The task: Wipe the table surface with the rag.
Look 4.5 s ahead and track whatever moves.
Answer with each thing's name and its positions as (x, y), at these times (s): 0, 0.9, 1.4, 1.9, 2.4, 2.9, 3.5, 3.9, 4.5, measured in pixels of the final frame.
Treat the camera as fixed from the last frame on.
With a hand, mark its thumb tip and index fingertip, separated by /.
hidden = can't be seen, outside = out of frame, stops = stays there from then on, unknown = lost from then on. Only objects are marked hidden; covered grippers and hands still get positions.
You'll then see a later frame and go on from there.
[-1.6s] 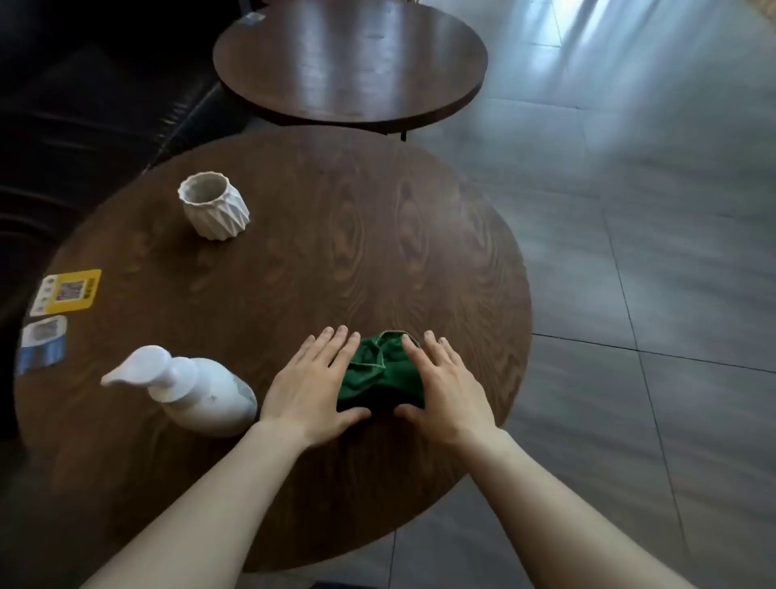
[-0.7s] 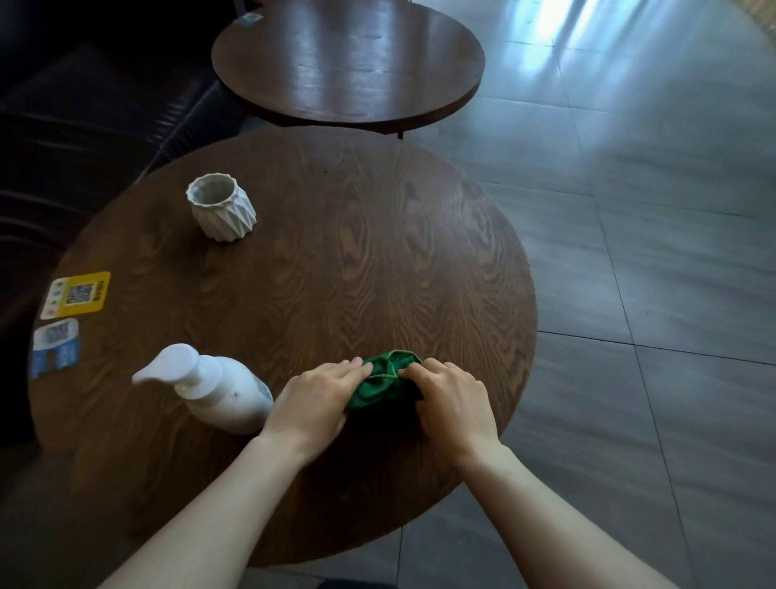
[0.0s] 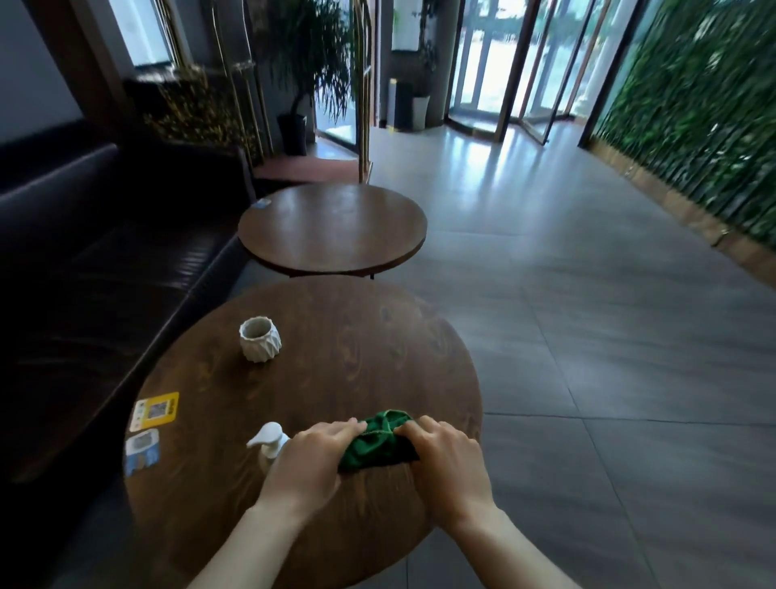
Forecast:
green rag: (378, 442) outside hidden hidden hidden hidden outside outside outside
left hand: (336, 452)/(369, 405) outside unknown
right hand: (411, 439)/(395, 422) outside unknown

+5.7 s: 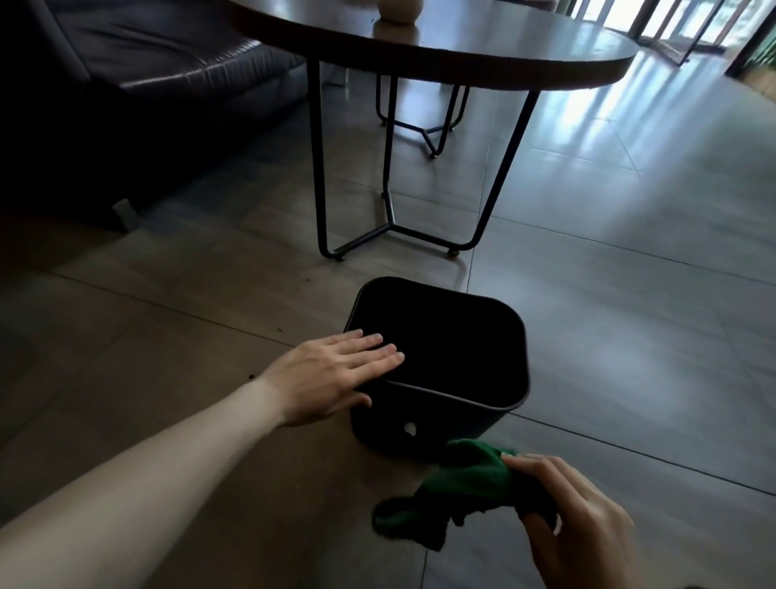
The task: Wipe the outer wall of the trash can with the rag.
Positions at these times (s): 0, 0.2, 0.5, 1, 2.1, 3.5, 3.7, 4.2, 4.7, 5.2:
green rag: (467, 488) (489, 490) (521, 466) (502, 387) (470, 364) (465, 371) (416, 456) (476, 352) (422, 434) (433, 410)
black trash can: (434, 367) (434, 367) (431, 381) (407, 437) (401, 442) (406, 440) stops
left hand: (373, 394)/(399, 349) (390, 385)/(427, 360) (414, 365)/(435, 354) (390, 354)/(413, 330) (379, 362)/(416, 338) stops
right hand: (528, 525)/(501, 474) (539, 513)/(517, 467) (569, 499)/(550, 454) (536, 391)/(530, 357) (446, 387)/(444, 355) (441, 392)/(435, 357) (408, 494)/(378, 470) (460, 385)/(452, 346) (427, 463)/(420, 457) (398, 449)/(396, 437)

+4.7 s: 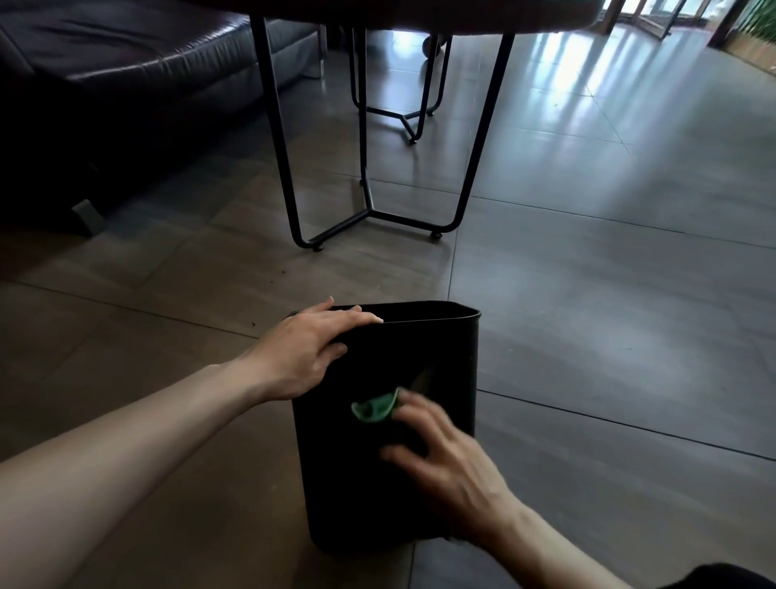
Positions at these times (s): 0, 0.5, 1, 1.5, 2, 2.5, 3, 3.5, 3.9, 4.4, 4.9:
green rag: (390, 419) (403, 393) (433, 381) (432, 370) (418, 379) (439, 425) (418, 497) (469, 456) (414, 346) (418, 470) (415, 480)
left hand: (341, 340)/(380, 312) (341, 343)/(381, 316) (341, 341)/(382, 313) (347, 340)/(386, 313) (350, 380)/(380, 311) (347, 369)/(370, 300) (349, 371)/(376, 303) (341, 370)/(364, 300) (349, 371)/(378, 307) (351, 376)/(383, 307) (353, 375)/(385, 305)
right hand: (397, 450)/(389, 445) (365, 437)/(362, 424) (403, 404)/(417, 352) (419, 396)/(411, 355) (431, 406)/(414, 372) (450, 445)/(428, 411) (381, 553)/(352, 533) (471, 481)/(447, 472) (402, 393)/(383, 354) (417, 502)/(386, 501) (427, 520)/(385, 500)

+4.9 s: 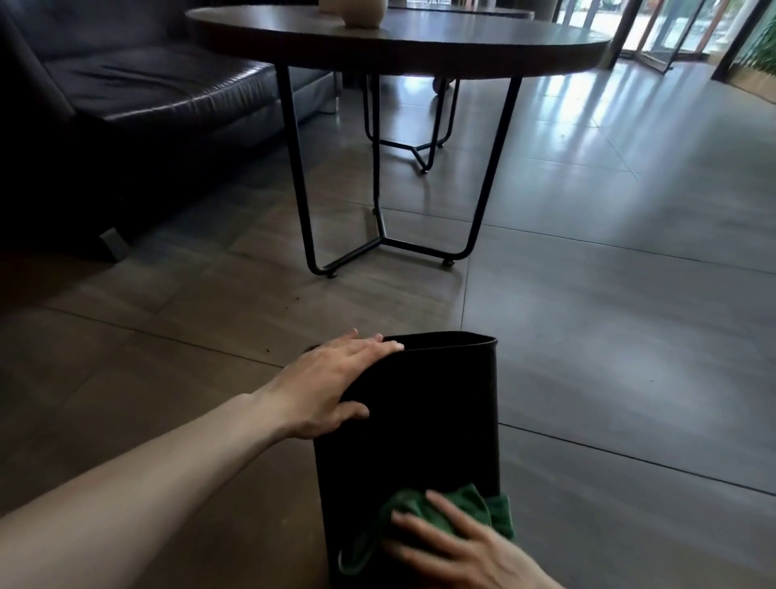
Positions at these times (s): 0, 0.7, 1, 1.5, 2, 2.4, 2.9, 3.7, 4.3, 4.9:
green rag: (430, 520) (431, 533) (408, 471) (533, 441) (500, 365) (490, 378) (506, 392) (426, 462) (414, 464) (407, 475)
black trash can: (407, 459) (404, 466) (403, 468) (379, 464) (377, 484) (370, 465) (410, 458) (397, 450) (395, 455) (399, 458)
left hand: (369, 407)/(401, 336) (369, 412)/(400, 341) (369, 413)/(400, 341) (328, 408)/(355, 340) (309, 422)/(350, 362) (305, 413)/(334, 359) (416, 405)/(436, 314) (382, 372)/(403, 309) (376, 375)/(396, 311) (380, 379)/(403, 316)
right hand: (444, 564)/(400, 541) (439, 563)/(400, 538) (416, 516)/(387, 506) (557, 451)/(536, 429) (497, 375)/(464, 346) (464, 403)/(456, 388) (431, 355)/(425, 334) (402, 505)/(362, 498) (405, 520)/(374, 505) (402, 537)/(360, 522)

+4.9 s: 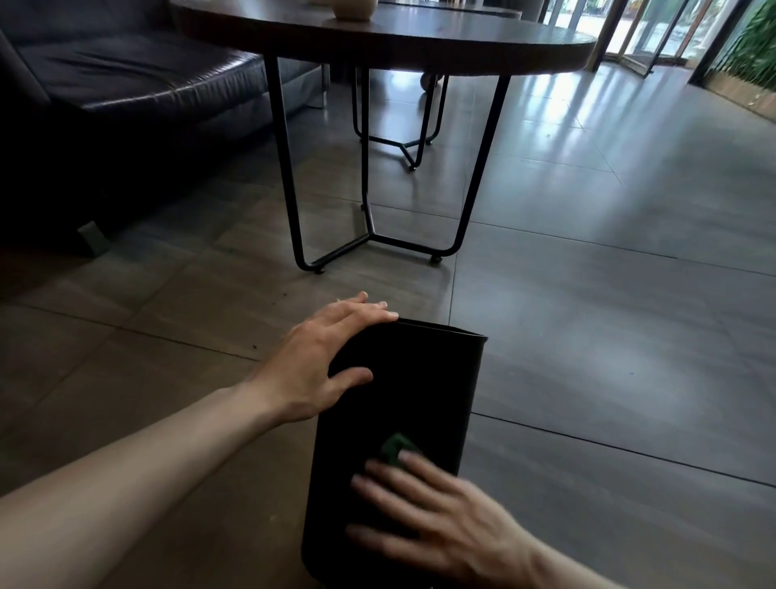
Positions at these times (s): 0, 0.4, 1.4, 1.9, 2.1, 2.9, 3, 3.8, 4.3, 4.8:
green rag: (398, 466) (405, 449) (531, 412) (497, 351) (462, 392) (504, 403) (492, 398) (405, 416) (426, 342) (386, 402)
black trash can: (390, 449) (388, 446) (381, 450) (354, 439) (339, 441) (394, 434) (387, 435) (374, 422) (371, 420) (367, 418)
left hand: (371, 372)/(394, 309) (370, 371)/(394, 312) (362, 378)/(388, 318) (321, 401)/(315, 340) (299, 405)/(286, 344) (377, 416)/(419, 340) (357, 416)/(404, 344) (338, 383)/(370, 311) (327, 385)/(359, 306) (327, 386)/(359, 309)
right hand: (393, 527)/(352, 514) (385, 504)/(350, 491) (533, 417)/(539, 365) (495, 348)/(470, 313) (465, 386)/(426, 349) (430, 371)/(423, 355) (425, 370)/(414, 351) (411, 484)/(367, 449) (425, 365)/(412, 328) (389, 443)/(361, 413)

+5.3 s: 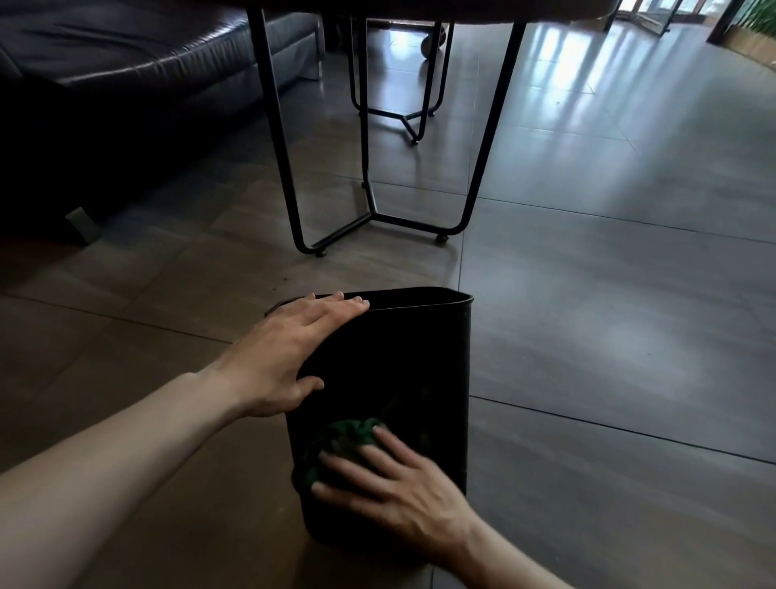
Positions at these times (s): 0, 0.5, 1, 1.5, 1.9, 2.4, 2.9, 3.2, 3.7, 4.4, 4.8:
green rag: (346, 452) (369, 429) (399, 352) (424, 329) (378, 473) (386, 420) (363, 352) (365, 472) (391, 401) (410, 436) (433, 341)
left hand: (322, 383)/(365, 297) (314, 394)/(363, 297) (313, 388)/(363, 296) (311, 396)/(363, 297) (311, 402)/(364, 301) (309, 401)/(364, 300) (310, 378)/(364, 300) (305, 395)/(364, 302) stops
right hand: (360, 495)/(319, 478) (360, 482)/(324, 451) (372, 413)/(354, 364) (408, 364)/(392, 325) (401, 506)/(360, 517) (386, 468)/(348, 456) (354, 407)/(322, 376) (389, 512)/(354, 518) (387, 446)/(356, 435) (419, 474)/(379, 468) (421, 365)/(411, 333)

